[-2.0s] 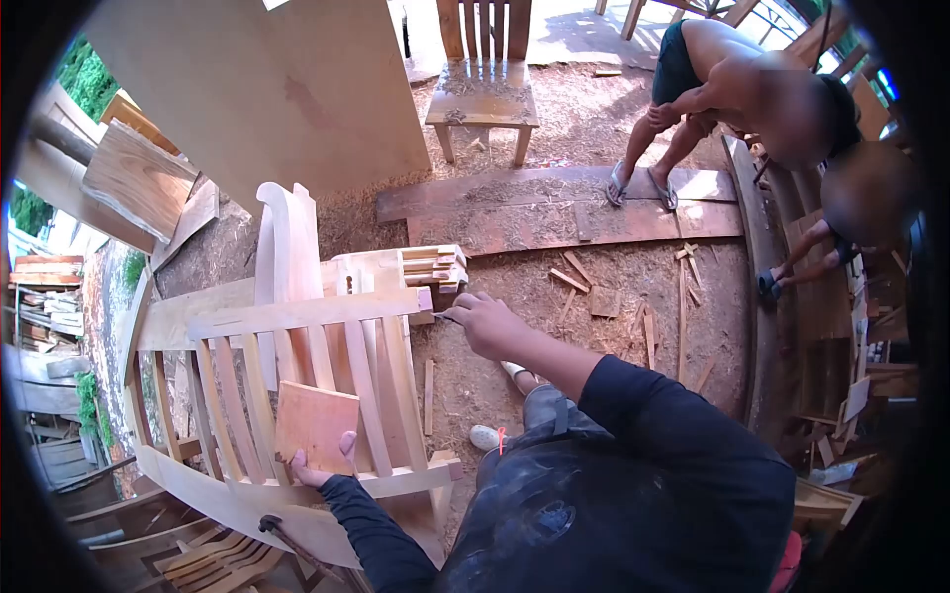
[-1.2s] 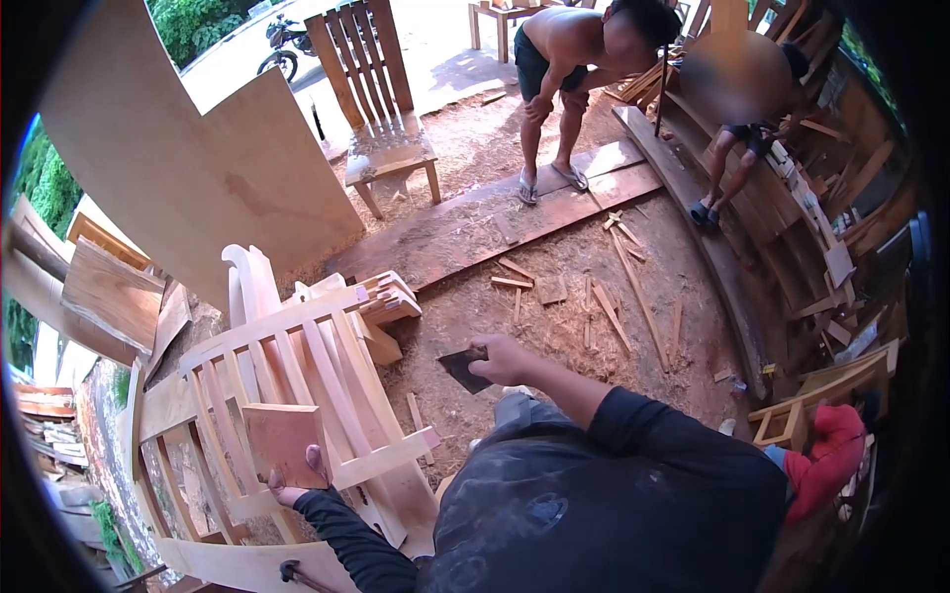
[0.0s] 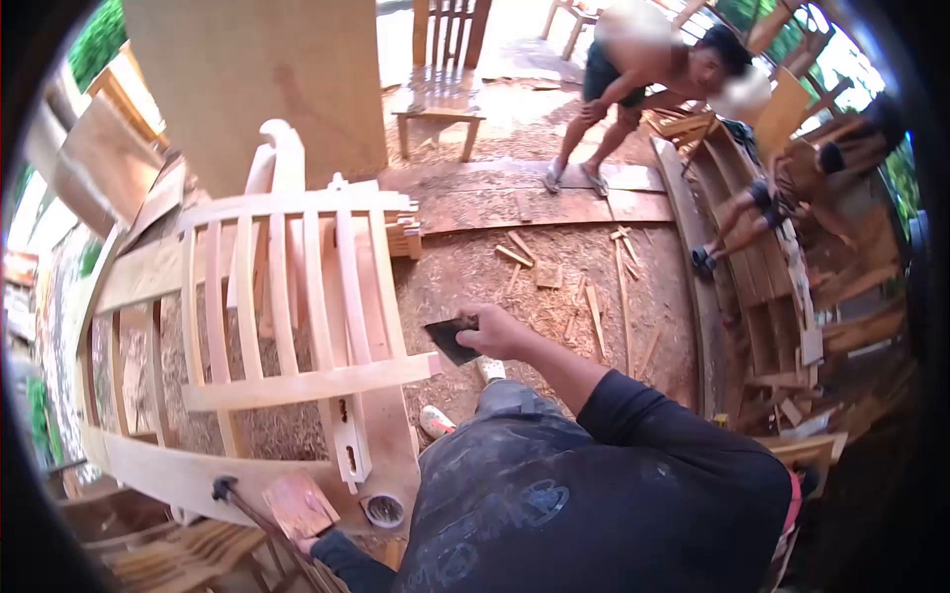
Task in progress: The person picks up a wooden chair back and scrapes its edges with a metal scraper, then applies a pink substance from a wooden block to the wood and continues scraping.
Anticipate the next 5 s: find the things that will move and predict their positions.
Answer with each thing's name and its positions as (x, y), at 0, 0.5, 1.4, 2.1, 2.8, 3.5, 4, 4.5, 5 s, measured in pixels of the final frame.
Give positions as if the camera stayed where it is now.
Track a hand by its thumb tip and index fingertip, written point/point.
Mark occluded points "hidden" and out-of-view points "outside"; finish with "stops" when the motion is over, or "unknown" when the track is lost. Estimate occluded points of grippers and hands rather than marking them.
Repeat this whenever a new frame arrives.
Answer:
slatted wooden chair back: (294, 294) (294, 294) (294, 294) (288, 289) (287, 275) (287, 128) (308, 135) (308, 139) (315, 161)
flat metal scraper: (453, 339) (488, 339) (578, 287) (575, 305) (575, 294) (601, 295) (599, 295) (599, 291) (611, 288)
left hand: (286, 505)/(288, 493) (308, 460)/(311, 456) (265, 387)/(260, 385) (288, 266)/(264, 252) (271, 248)/(250, 225) (279, 112)/(244, 99) (306, 119)/(272, 91) (310, 125)/(265, 98) (244, 96)/(246, 125)
right hand: (461, 337)/(461, 329) (500, 340)/(496, 326) (584, 285)/(580, 278) (581, 308)/(582, 305) (582, 295)/(583, 291) (609, 295)/(610, 287) (605, 295)/(608, 293) (605, 291)/(607, 287) (617, 291)/(617, 287)

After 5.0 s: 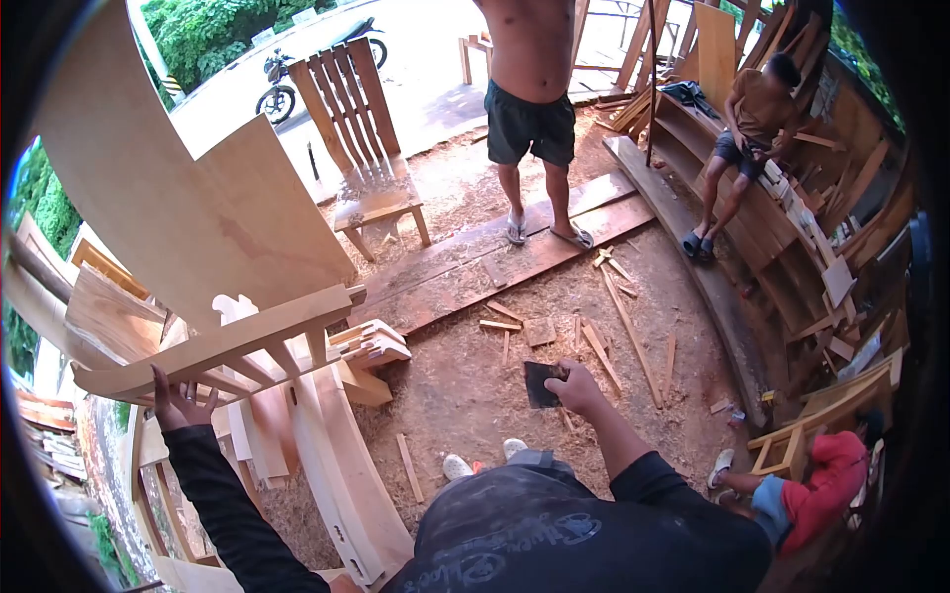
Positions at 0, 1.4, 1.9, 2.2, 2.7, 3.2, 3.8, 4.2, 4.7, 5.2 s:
slatted wooden chair back: (230, 368) (283, 476) (283, 479) (280, 476) (291, 473) (287, 472) (279, 497) (285, 487) stops
flat metal scraper: (542, 384) (500, 477) (498, 482) (512, 467) (530, 451) (544, 435) (455, 493) (442, 513) (436, 511) (432, 511)
left hand: (148, 368)/(170, 362) (295, 531)/(300, 528) (294, 532)/(300, 531) (301, 536)/(303, 538) (312, 543)/(306, 548) (309, 545)/(298, 548) (302, 509)/(278, 502) (319, 495)/(284, 484) (326, 495)/(296, 479) (325, 496)/(298, 479)
right hand: (547, 386)/(551, 379) (504, 479)/(513, 471) (505, 482)/(510, 473) (514, 469)/(518, 459) (537, 453)/(539, 442) (549, 436)/(550, 423) (455, 494)/(447, 482) (439, 515)/(443, 495) (433, 511)/(438, 492) (428, 509)/(430, 496)

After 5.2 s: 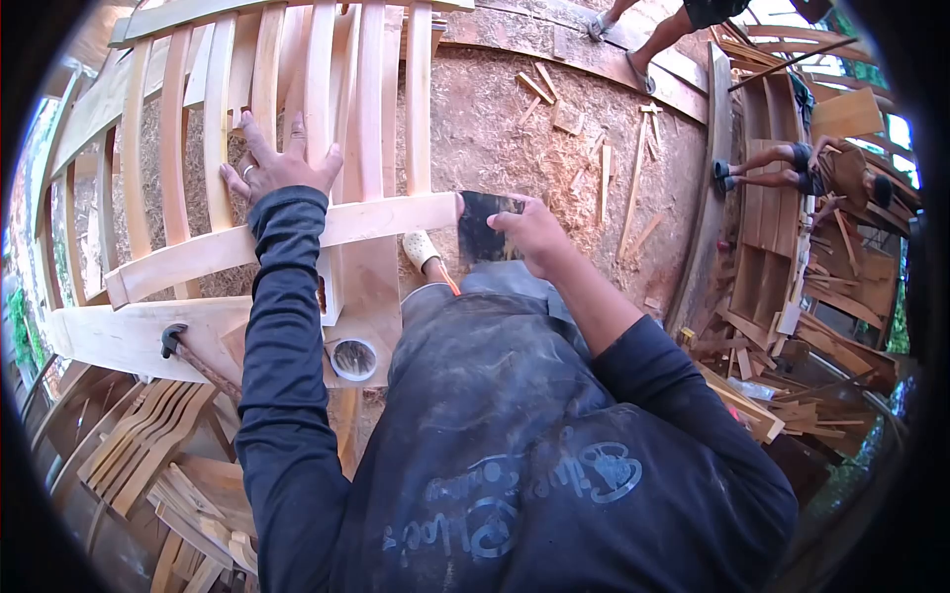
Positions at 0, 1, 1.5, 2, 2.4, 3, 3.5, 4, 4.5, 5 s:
slatted wooden chair back: (282, 119) (295, 141) (296, 143) (293, 131) (288, 135) (288, 116) (307, 91) (285, 105) (284, 101) (291, 73)
flat metal scraper: (485, 225) (486, 185) (483, 181) (492, 179) (491, 168) (494, 171) (506, 176) (647, 199) (657, 157) (509, 5)
left hand: (330, 152)/(295, 116) (322, 151)/(290, 121) (318, 152)/(290, 123) (323, 152)/(294, 122) (320, 149)/(286, 133) (325, 155)/(295, 130) (324, 159)/(292, 118) (326, 154)/(298, 100) (341, 61)/(304, 33) (331, 66)/(304, 50)
right hand: (490, 221)/(486, 203) (512, 210)/(483, 214) (508, 209)/(482, 207) (516, 209)/(488, 207) (515, 197)/(486, 197) (517, 205)/(487, 202) (519, 218)/(509, 218) (648, 216)/(643, 190) (672, 164)/(661, 154) outside/(506, 4)

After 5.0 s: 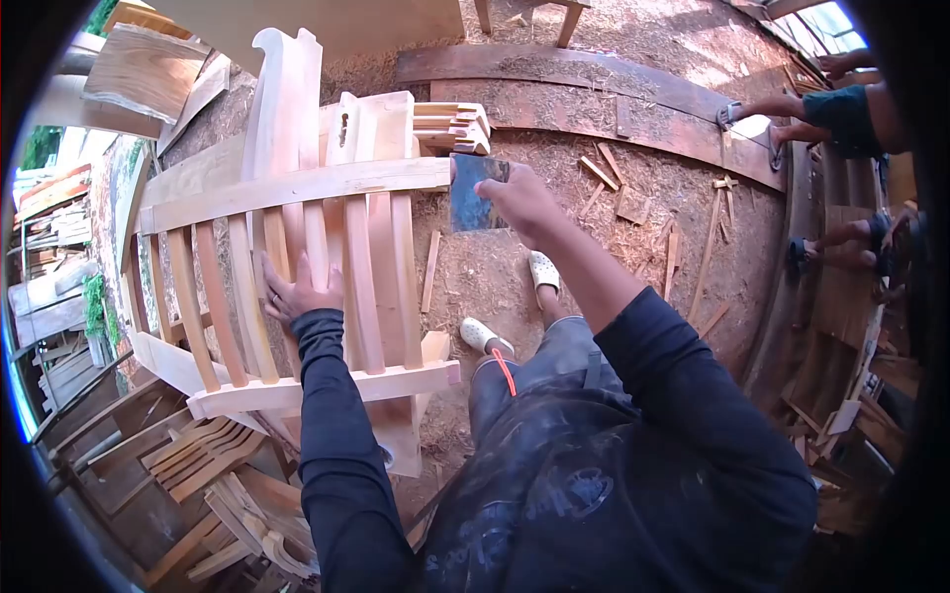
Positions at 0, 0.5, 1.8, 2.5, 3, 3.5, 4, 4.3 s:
flat metal scraper: (478, 194) (458, 187) (464, 161) (443, 176) (446, 188) (463, 180) (447, 184) (446, 174)
right hand: (477, 191)/(477, 188) (455, 182)/(459, 185) (476, 171)/(466, 152) (449, 206)/(447, 167) (458, 217)/(458, 181) (482, 196)/(466, 174) (470, 203)/(452, 185) (468, 185)/(448, 163)

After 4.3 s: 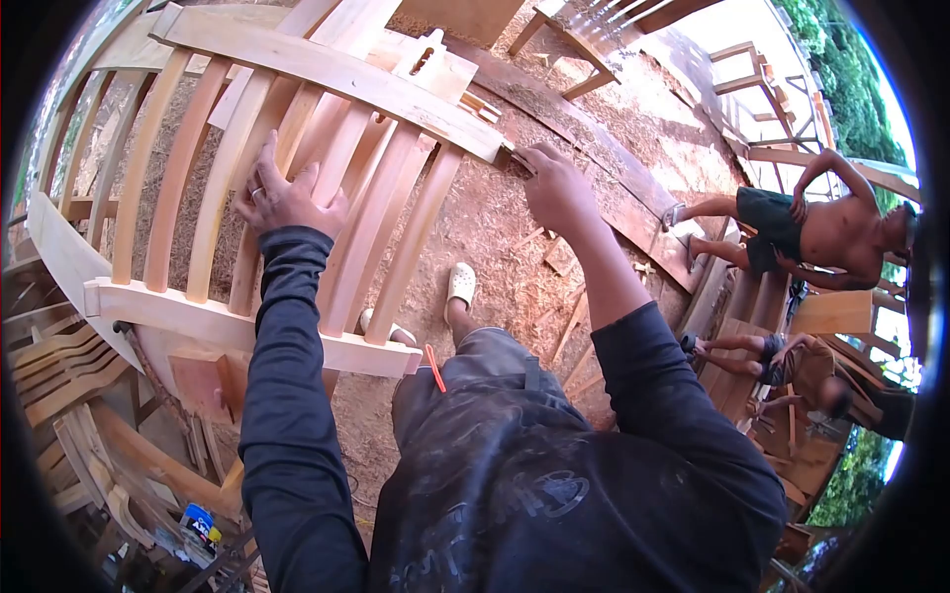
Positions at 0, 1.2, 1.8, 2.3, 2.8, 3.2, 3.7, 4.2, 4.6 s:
slatted wooden chair back: (279, 196) (290, 198) (281, 189) (291, 206) (330, 211) (564, 379) (690, 433) (689, 463) (613, 501)
flat metal scraper: (520, 160) (498, 192) (571, 338) (549, 366) (521, 449) (550, 456) (518, 502) (548, 531) (561, 555)
left hand: (329, 194)/(314, 169) (331, 192)/(314, 169) (332, 192)/(315, 167) (337, 196)/(313, 184) (321, 146)/(304, 125) (604, 380)/(613, 342) (640, 458)/(654, 438) (636, 476)/(644, 465) (615, 446)/(612, 441)
right hand: (538, 180)/(524, 152) (515, 219)/(498, 188) (571, 339)/(567, 337) (552, 380)/(549, 360) (513, 459)/(513, 454) (541, 462)/(540, 458) (516, 498)/(510, 498) (551, 540)/(552, 526) (557, 564)/(555, 554)

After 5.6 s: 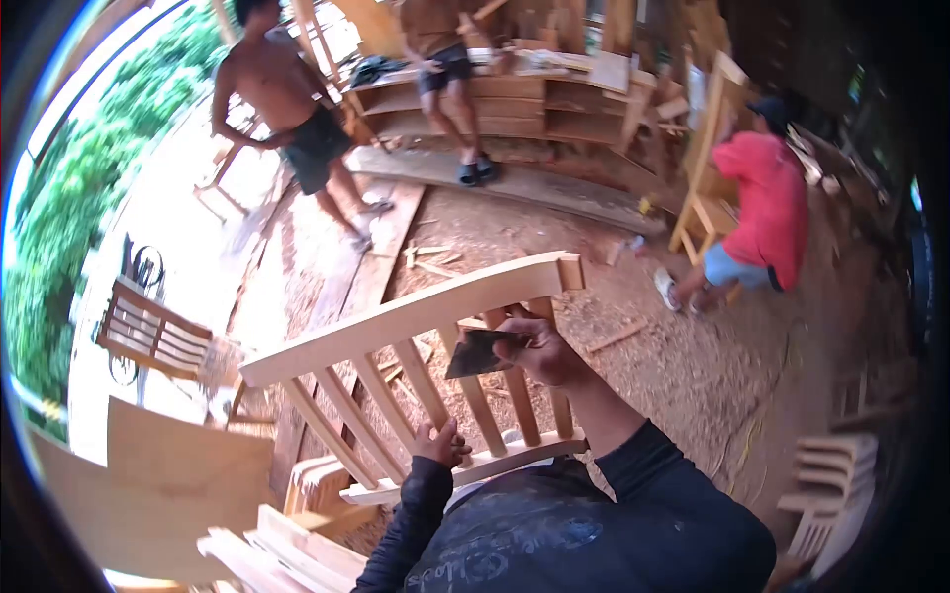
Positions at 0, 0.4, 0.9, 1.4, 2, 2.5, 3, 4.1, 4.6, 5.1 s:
slatted wooden chair back: (430, 382) (380, 435) (350, 446) (250, 536) (260, 588) stops
flat metal scraper: (478, 354) (386, 404) (364, 387) (278, 459) (303, 469) (287, 480) (304, 474) (268, 498) (217, 491) (165, 466)
left hand: (452, 419)/(452, 426) (437, 455)/(416, 464) (399, 456)/(380, 462) (282, 533)/(267, 534) (264, 591)/outside (272, 591)/outside outside stops
right hand: (492, 347)/(490, 346) (387, 395)/(388, 395) (372, 365)/(363, 367) (273, 442)/(268, 442) (294, 461)/(296, 455) (280, 477)/(280, 467) (295, 470)/(297, 460) (256, 489)/(261, 488) (203, 481)/(208, 483) (153, 457)/(157, 461)

